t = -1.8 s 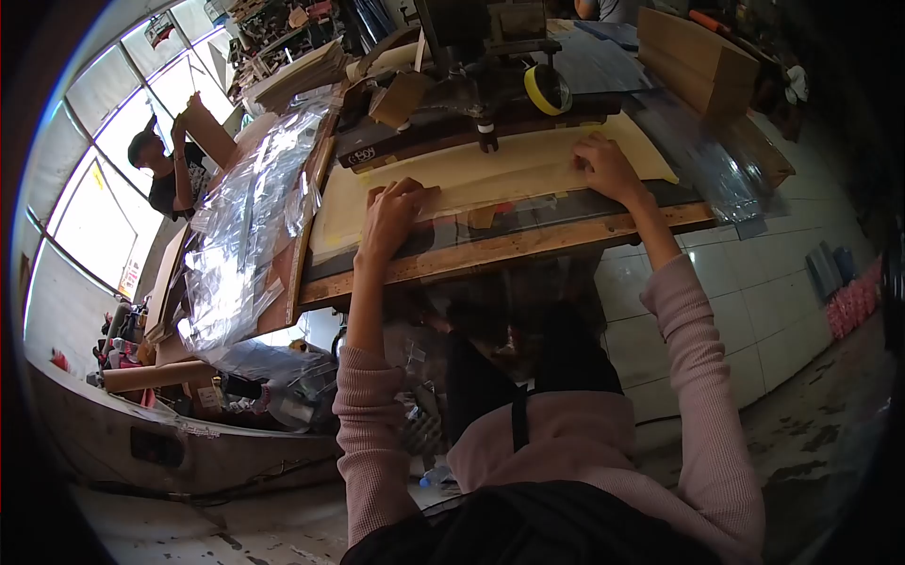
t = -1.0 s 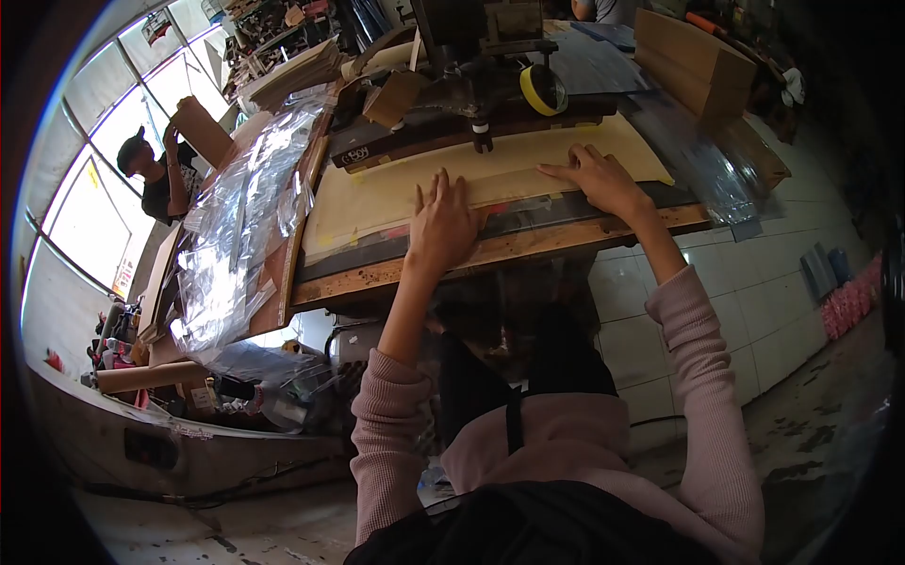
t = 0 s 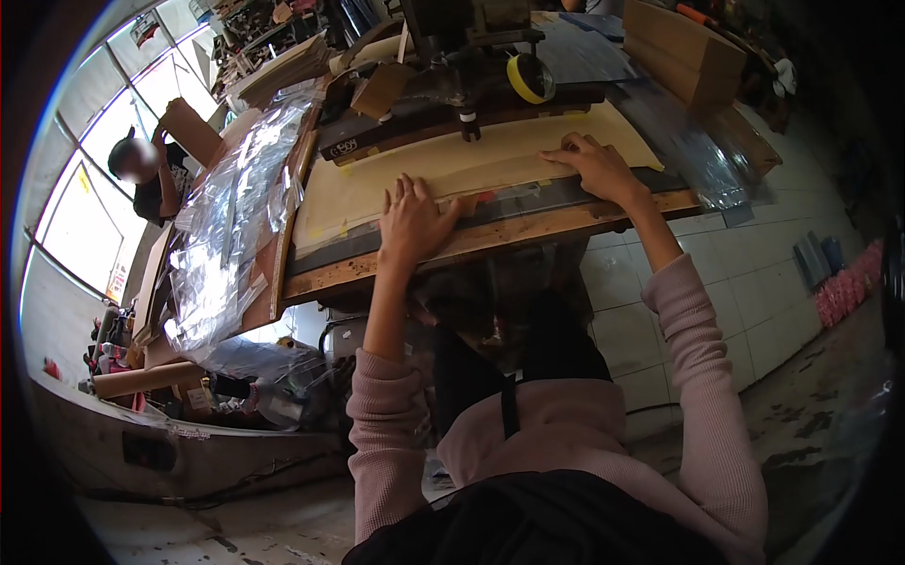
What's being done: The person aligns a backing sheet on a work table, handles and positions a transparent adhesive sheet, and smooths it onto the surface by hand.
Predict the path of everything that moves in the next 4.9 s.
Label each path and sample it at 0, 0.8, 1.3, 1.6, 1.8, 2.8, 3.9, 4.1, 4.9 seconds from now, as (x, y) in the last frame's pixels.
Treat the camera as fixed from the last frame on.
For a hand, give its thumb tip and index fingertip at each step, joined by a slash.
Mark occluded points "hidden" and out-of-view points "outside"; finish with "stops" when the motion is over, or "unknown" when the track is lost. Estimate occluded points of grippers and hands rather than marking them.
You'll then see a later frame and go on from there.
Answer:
clear plastic sheet: (506, 237) (502, 239) (491, 213) (492, 213) (494, 211) (492, 206) stops
left hand: (458, 198)/(415, 178) (460, 212)/(438, 180) (445, 171)/(418, 151) (452, 175)/(420, 154) (454, 172)/(421, 150) unknown
right hand: (585, 168)/(545, 156) (542, 190)/(547, 165) (526, 148)/(527, 130) (518, 158)/(534, 136) (519, 157)/(535, 132) (514, 183)/(530, 154) stops

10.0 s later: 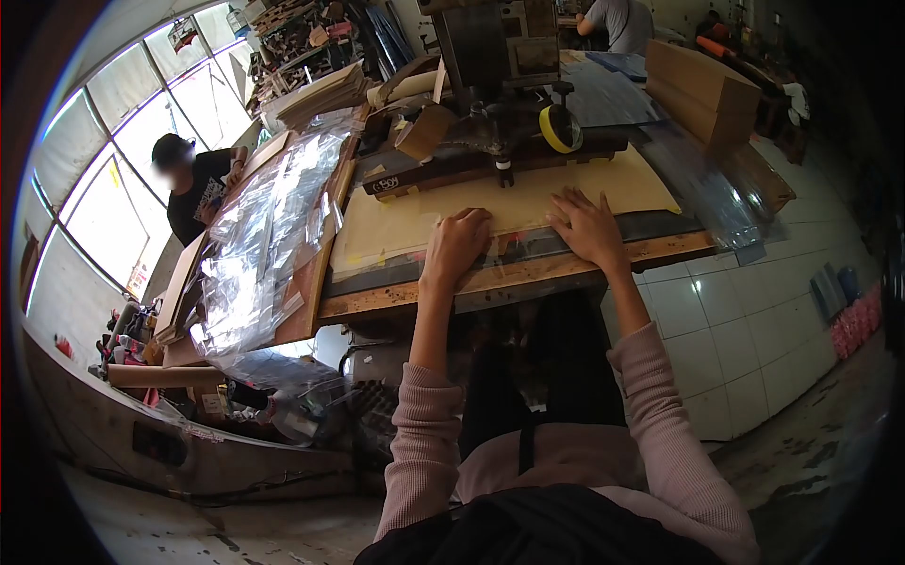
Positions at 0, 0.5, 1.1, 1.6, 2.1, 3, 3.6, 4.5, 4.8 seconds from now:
clear plastic sheet: (520, 240) (520, 241) (520, 242) (521, 242) (521, 242) (520, 238) (519, 238) (517, 225) (516, 219)
left hand: (487, 222)/(487, 214) (487, 221)/(486, 215) (487, 221)/(486, 216) (481, 213)/(474, 219) (480, 212)/(472, 221) (467, 219)/(447, 203) (472, 220)/(449, 202) (475, 210)/(449, 190) (477, 204)/(451, 185)

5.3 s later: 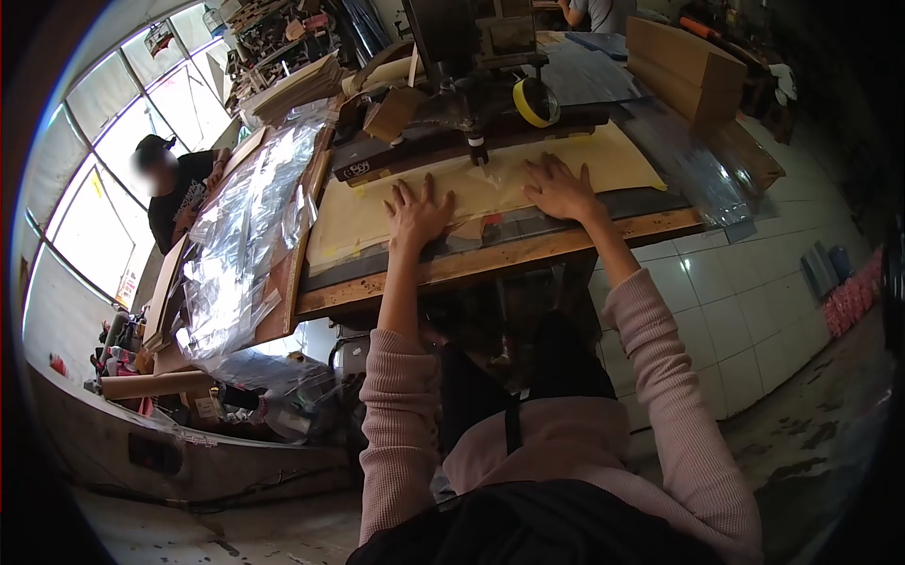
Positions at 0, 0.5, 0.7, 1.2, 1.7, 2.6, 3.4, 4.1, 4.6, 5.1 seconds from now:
left hand: (451, 193)/(425, 173) (449, 203)/(422, 183) (449, 203)/(423, 184) (452, 203)/(423, 185) (457, 205)/(426, 188) (463, 191)/(433, 174) (451, 205)/(423, 183) (453, 186)/(457, 162) stops
right hand: (525, 187)/(532, 160) (528, 199)/(536, 171) (529, 199)/(535, 172) (531, 197)/(537, 171) (537, 194)/(539, 168) (531, 187)/(534, 161) (531, 187)/(543, 169) (541, 163)/(534, 143) (543, 161)/(541, 145) (542, 160)/(542, 143)

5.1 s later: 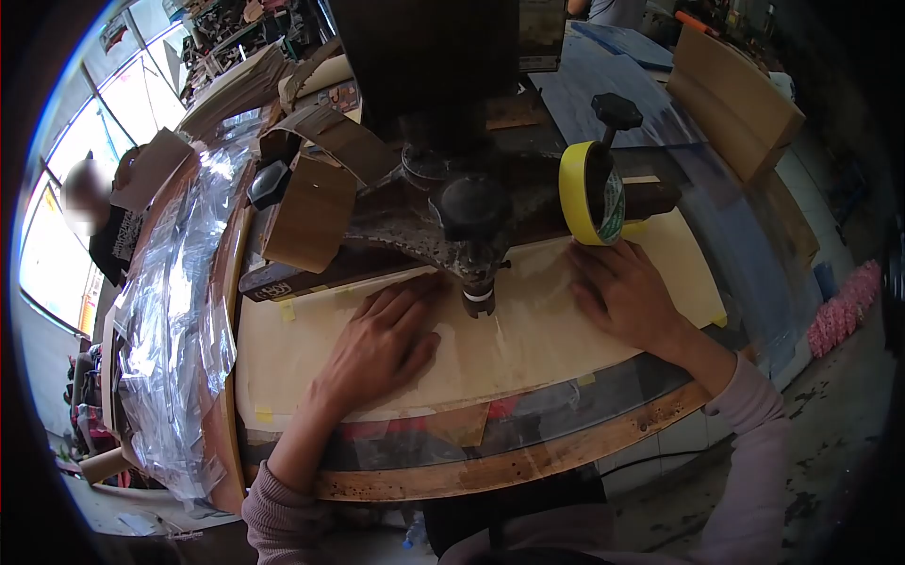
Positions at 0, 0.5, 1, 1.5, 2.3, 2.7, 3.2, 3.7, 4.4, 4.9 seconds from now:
clear plastic sheet: (503, 353) (506, 350) (508, 349) (510, 352) (488, 361) (477, 373) (463, 393) (411, 496) (537, 381) (651, 152)
left hand: (430, 341)/(435, 291) (444, 354)/(448, 294) (454, 362)/(451, 306) (457, 345)/(451, 292) (443, 426)/(459, 376) (363, 371)/(355, 334) (285, 379)/(256, 305) unknown
right hand: (580, 287)/(580, 252) (587, 284)/(582, 256) (590, 282)/(583, 256) (591, 269)/(582, 242) (588, 306)/(588, 277) (589, 327)/(574, 292) (727, 281)/(713, 236) unknown

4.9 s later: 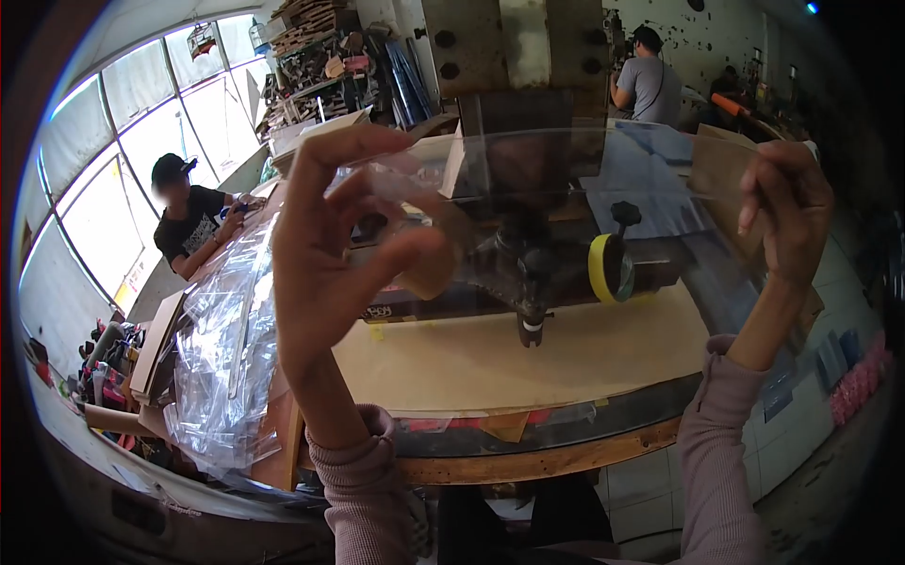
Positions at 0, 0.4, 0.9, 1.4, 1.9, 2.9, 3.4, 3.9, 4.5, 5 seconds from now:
clear plastic sheet: (580, 233) (577, 220) (565, 224) (574, 208) (582, 208) (568, 203) (555, 182) (556, 187) (548, 178) (566, 213)
left hand: (432, 229)/(383, 136) (420, 210)/(388, 141) (408, 186)/(324, 70) (397, 182)/(385, 101) (426, 175)/(400, 116) (375, 155)/(368, 120) (317, 147)/(312, 123) (311, 151)/(316, 127) (326, 169)/(326, 113) (337, 207)/(274, 177)
right hand: (768, 166)/(757, 137) (767, 168)/(757, 137) (763, 148)/(750, 125) (758, 141)/(746, 119) (760, 142)/(748, 118) (764, 154)/(748, 126) (804, 162)/(742, 97) (760, 195)/(744, 121) (782, 159)/(770, 106) (785, 157)/(770, 113)

